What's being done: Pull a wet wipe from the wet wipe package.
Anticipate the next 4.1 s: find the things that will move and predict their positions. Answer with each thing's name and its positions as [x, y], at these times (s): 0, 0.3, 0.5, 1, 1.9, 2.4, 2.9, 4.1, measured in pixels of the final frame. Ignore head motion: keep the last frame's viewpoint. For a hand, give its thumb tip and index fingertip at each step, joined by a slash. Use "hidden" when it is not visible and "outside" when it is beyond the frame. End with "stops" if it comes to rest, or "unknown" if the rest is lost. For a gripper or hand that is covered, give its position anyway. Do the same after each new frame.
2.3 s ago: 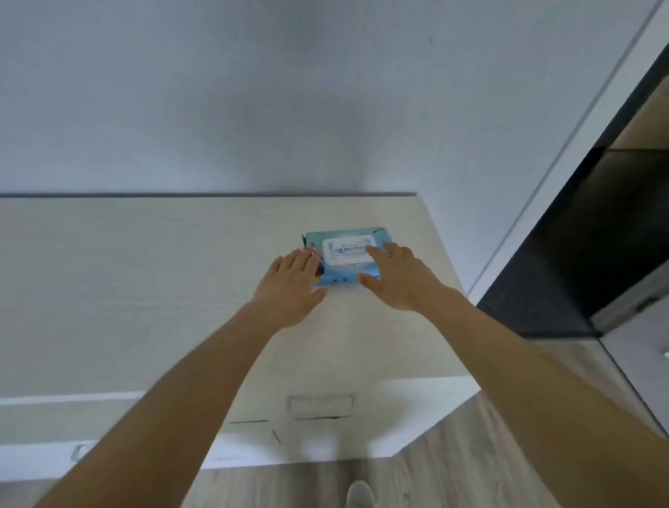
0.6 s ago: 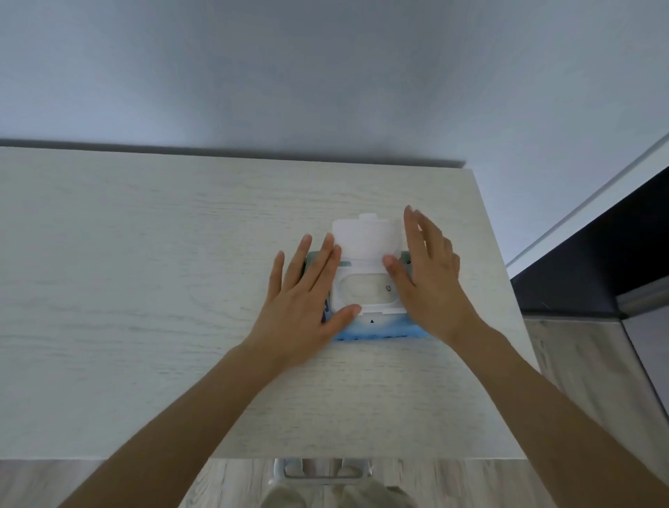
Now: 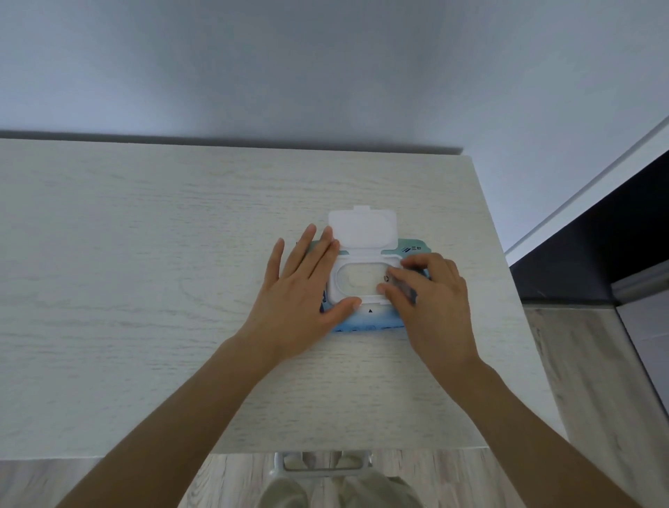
white wet wipe: hidden hidden hidden hidden hidden hidden [373, 272] [358, 281]
left hand: [359, 292]/[331, 228] [363, 292]/[332, 229] [367, 296]/[332, 230] [365, 299]/[332, 233] [377, 284]/[345, 217] [348, 293]/[343, 248] [351, 295]/[342, 245] [355, 295]/[342, 246]
right hand: [385, 286]/[392, 271] [375, 280]/[386, 268] [377, 278]/[387, 275] [383, 278]/[390, 279] [378, 255]/[373, 255] [365, 282]/[365, 272] [384, 258]/[375, 266] [357, 277]/[354, 265]

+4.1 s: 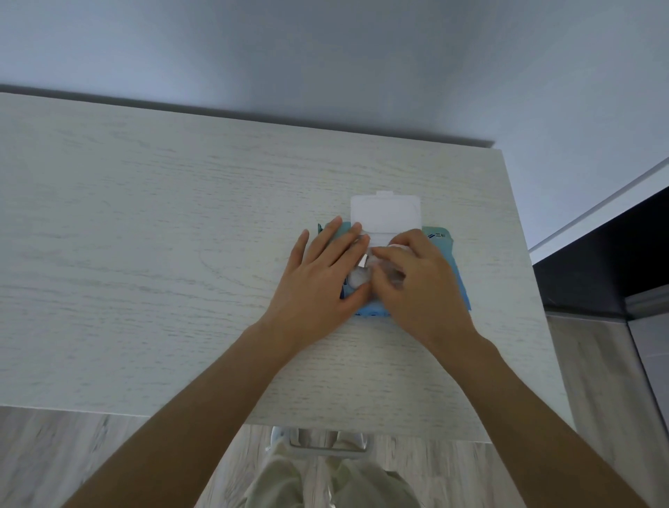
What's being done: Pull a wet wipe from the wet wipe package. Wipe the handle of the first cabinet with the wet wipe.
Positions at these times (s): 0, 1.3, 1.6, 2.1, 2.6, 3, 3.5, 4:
blue wet wipe package: [387, 267] [392, 272] [397, 272] [400, 269] [399, 271] [392, 267] [396, 255] [396, 255]
white wet wipe: [378, 266] [429, 242] [466, 242] [458, 279] [458, 291] [475, 328] [421, 334] [399, 362]
left hand: [374, 279]/[364, 229] [378, 281]/[368, 227] [394, 286]/[391, 216] [415, 281]/[407, 252] [396, 240]/[385, 211] [391, 309]/[375, 274] [391, 314]/[397, 298] [395, 366]/[387, 336]
right hand: [378, 262]/[375, 250] [456, 215]/[458, 217] [503, 218]/[504, 222] [491, 242]/[491, 241] [486, 263]/[494, 244] [511, 287]/[525, 285] [452, 296]/[452, 303] [402, 363]/[401, 327]

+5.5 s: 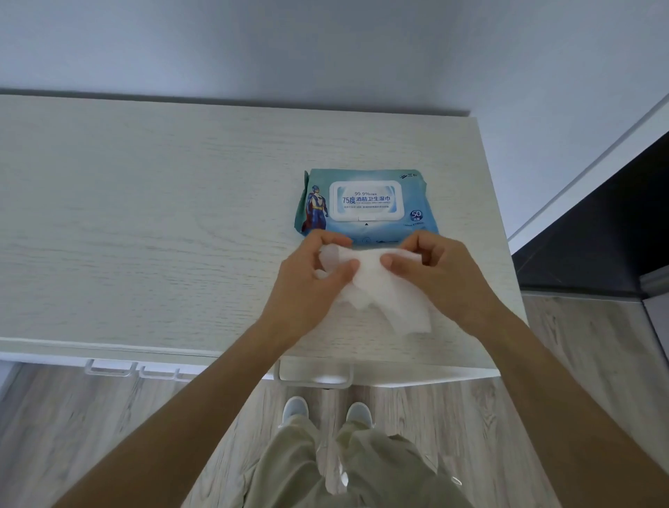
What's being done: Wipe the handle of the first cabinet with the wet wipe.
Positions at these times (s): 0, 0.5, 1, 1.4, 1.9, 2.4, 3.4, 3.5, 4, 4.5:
white wet wipe: [378, 283] [369, 288] [375, 286] [372, 286] [346, 292] [400, 289] [368, 299] [363, 301] [337, 361] [354, 371]
left hand: [355, 259]/[349, 246] [357, 283]/[359, 272] [368, 285]/[361, 281] [355, 279]/[349, 268] [312, 283]/[331, 261] [307, 281]/[327, 266] [297, 334]/[292, 299] [282, 342]/[281, 304] [257, 394]/[249, 334] [297, 369]/[260, 355]
right hand: [379, 255]/[395, 259] [377, 287]/[373, 269] [380, 286]/[380, 280] [388, 272]/[402, 263] [355, 283]/[373, 270] [398, 258]/[400, 250] [370, 303]/[372, 291] [364, 306]/[366, 295] [347, 370]/[347, 355] [361, 375]/[357, 361]

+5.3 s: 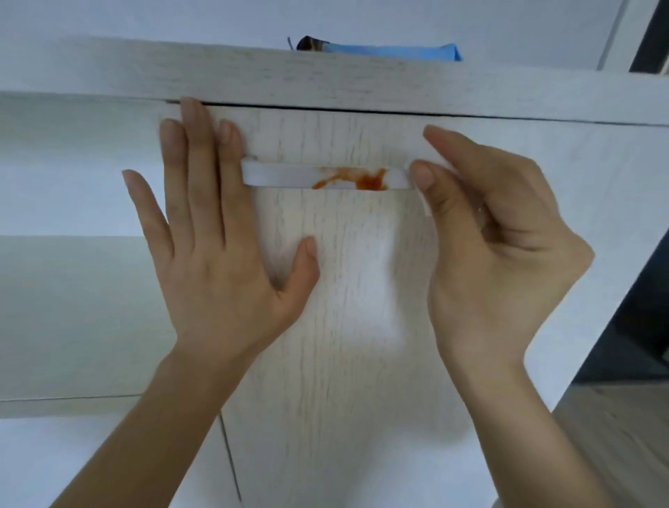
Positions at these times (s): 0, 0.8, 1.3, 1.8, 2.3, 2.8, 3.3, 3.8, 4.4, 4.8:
white wet wipe: [423, 191] [413, 174] [411, 172] [391, 149] [392, 157] [380, 168] [357, 166] [355, 172] [369, 166] [371, 174]
left hand: [304, 212]/[205, 124] [303, 218]/[208, 123] [303, 221]/[211, 129] [302, 223]/[213, 131] [301, 222]/[214, 131] [301, 221]/[216, 131] [301, 223]/[212, 133] [301, 221]/[214, 133] [283, 232]/[215, 140] [283, 233]/[219, 142]
right hand: [426, 172]/[466, 124] [426, 176]/[436, 142] [417, 175]/[425, 140] [405, 152]/[397, 118] [396, 170]/[395, 135] [383, 173]/[375, 140] [368, 179]/[374, 144] [369, 174]/[363, 144] [371, 169]/[362, 144] [368, 186]/[368, 147]

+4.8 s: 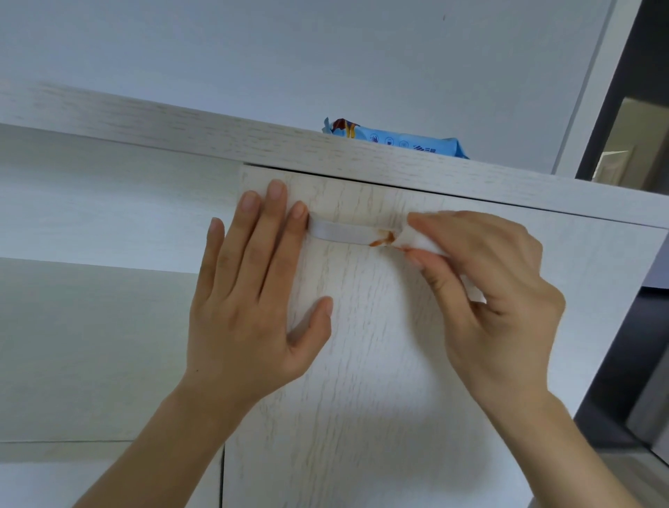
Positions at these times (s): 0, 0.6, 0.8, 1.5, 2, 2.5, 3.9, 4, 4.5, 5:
white wet wipe: [417, 238] [422, 231] [403, 230] [391, 228] [393, 236] [381, 231] [373, 240] [351, 231] [374, 232] [323, 223]
left hand: [321, 279]/[285, 198] [321, 280]/[286, 198] [321, 280]/[286, 200] [310, 283]/[277, 205] stops
right hand: [412, 247]/[419, 218] [409, 237]/[421, 209] [389, 237]/[399, 211] [391, 239]/[392, 211] [393, 241]/[392, 210] [387, 237]/[381, 215] [369, 237]/[362, 217] [342, 230]/[336, 206] [367, 224]/[362, 209] [295, 210]/[295, 194]

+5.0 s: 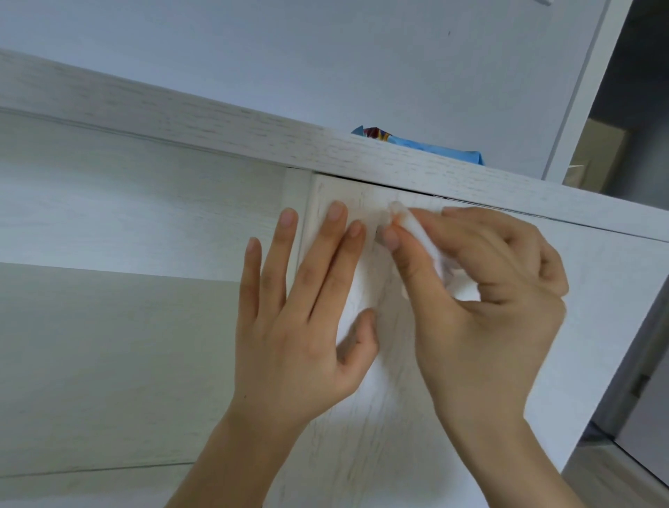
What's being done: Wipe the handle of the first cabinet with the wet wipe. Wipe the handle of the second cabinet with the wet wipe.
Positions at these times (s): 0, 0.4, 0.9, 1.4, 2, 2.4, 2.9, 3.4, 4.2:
white wet wipe: [420, 240] [454, 250] [540, 261] [536, 262] [453, 254] [345, 243] [185, 361] [141, 380] [97, 449]
left hand: [361, 295]/[345, 218] [358, 295]/[342, 219] [357, 295]/[343, 221] [358, 294]/[342, 221] [359, 293]/[343, 222] [341, 293]/[285, 218] [155, 420]/[121, 360] [26, 507]/outside outside
right hand: [383, 224]/[396, 210] [421, 239]/[431, 232] [539, 245]/[534, 237] [531, 250]/[529, 232] [438, 237]/[454, 223] [348, 233]/[339, 233] [183, 341]/[181, 340] [100, 384]/[95, 370] [64, 455]/[76, 446]

